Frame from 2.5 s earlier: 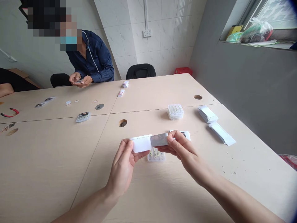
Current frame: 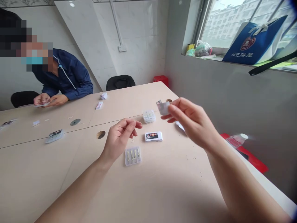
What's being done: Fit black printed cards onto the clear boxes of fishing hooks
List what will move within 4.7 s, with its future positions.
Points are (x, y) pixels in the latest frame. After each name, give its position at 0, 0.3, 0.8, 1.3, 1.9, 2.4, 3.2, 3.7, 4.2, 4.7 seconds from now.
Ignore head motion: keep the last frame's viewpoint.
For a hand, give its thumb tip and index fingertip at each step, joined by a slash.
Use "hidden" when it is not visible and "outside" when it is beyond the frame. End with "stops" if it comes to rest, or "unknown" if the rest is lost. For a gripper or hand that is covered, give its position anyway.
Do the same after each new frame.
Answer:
black printed sticker card: (163, 107) (129, 127) (125, 127) (122, 129) (118, 135) (129, 146) (148, 135) (138, 122) stops
clear box of fishing hooks: (133, 156) (133, 156) (133, 156) (133, 156) (133, 156) (133, 156) (132, 155) (133, 141) (131, 142) (130, 143)
left hand: (136, 122)/(141, 126) (121, 134)/(123, 123) (121, 136)/(118, 124) (117, 133)/(114, 124) (114, 134)/(113, 126) (124, 146)/(124, 133) (130, 167)/(130, 152) (131, 153)/(126, 134) (120, 138)/(128, 129) (118, 137)/(128, 129)
right hand: (171, 106)/(168, 114) (134, 134)/(132, 130) (126, 144)/(129, 128) (130, 143)/(129, 129) (135, 130)/(139, 126) (132, 143)/(131, 142) (142, 136)/(150, 134) (135, 133)/(140, 120) (133, 132)/(141, 118) (133, 132)/(140, 117)

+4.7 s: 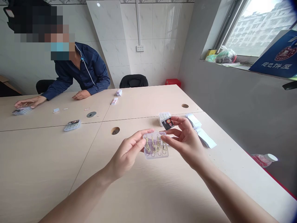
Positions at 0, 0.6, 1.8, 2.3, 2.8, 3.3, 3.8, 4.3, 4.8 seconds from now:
left hand: (146, 138)/(154, 131) (146, 139)/(154, 129) (148, 137)/(153, 128) (138, 131)/(144, 134) (147, 137)/(152, 128) (141, 131)/(148, 129) (137, 131)/(135, 144) (145, 133)/(147, 124) (144, 135)/(150, 130)

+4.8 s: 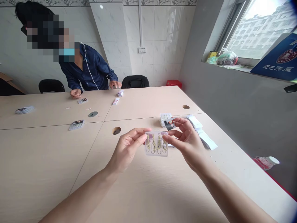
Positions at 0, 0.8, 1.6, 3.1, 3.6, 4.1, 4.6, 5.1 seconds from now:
black printed sticker card: (170, 125) (171, 124) (169, 125) (166, 143) (164, 145) (164, 145) (164, 149) (163, 149)
clear box of fishing hooks: (156, 144) (158, 143) (157, 145) (138, 136) (139, 138) (143, 140) (153, 149) (155, 153)
left hand: (146, 135)/(152, 131) (140, 129)/(143, 127) (144, 131)/(145, 125) (151, 142)/(146, 123) (152, 144)/(146, 124) (138, 129)/(147, 125) (143, 134)/(155, 130) (148, 138)/(162, 135)
right hand: (166, 134)/(173, 121) (167, 134)/(174, 121) (165, 136)/(171, 122) (160, 141)/(164, 143) (161, 143)/(163, 145) (166, 141)/(169, 149) (157, 150)/(164, 150) (159, 148)/(164, 151)

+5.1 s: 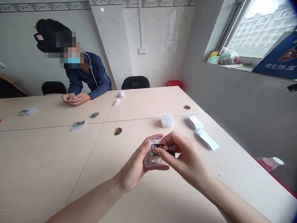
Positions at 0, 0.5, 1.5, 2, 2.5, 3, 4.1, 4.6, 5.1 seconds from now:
black printed sticker card: (163, 149) (170, 148) (167, 149) (163, 150) stops
left hand: (148, 138)/(163, 136) (146, 141)/(160, 140) (140, 136)/(160, 137) (148, 142)/(163, 136) stops
right hand: (159, 149)/(164, 151) (165, 143)/(170, 149) (162, 146)/(166, 150) (160, 147)/(163, 152) (161, 148)/(163, 153) (161, 149)/(163, 154) (161, 149)/(163, 154) stops

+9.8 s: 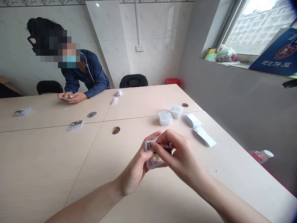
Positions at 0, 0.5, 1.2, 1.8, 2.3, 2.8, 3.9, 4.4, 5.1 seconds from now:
left hand: (153, 147)/(162, 133) (151, 145)/(161, 133) (152, 151)/(160, 133) (153, 155)/(160, 133) (150, 145)/(161, 134) (151, 145)/(162, 134) (151, 144)/(162, 134) (150, 141)/(161, 132) (146, 140)/(156, 130)
right hand: (157, 145)/(160, 151) (157, 145)/(160, 151) (157, 146)/(161, 151) (158, 146)/(160, 152) (157, 145)/(160, 151) (157, 145)/(160, 151) (157, 145)/(159, 151) (161, 146)/(157, 146) (161, 144)/(161, 143)

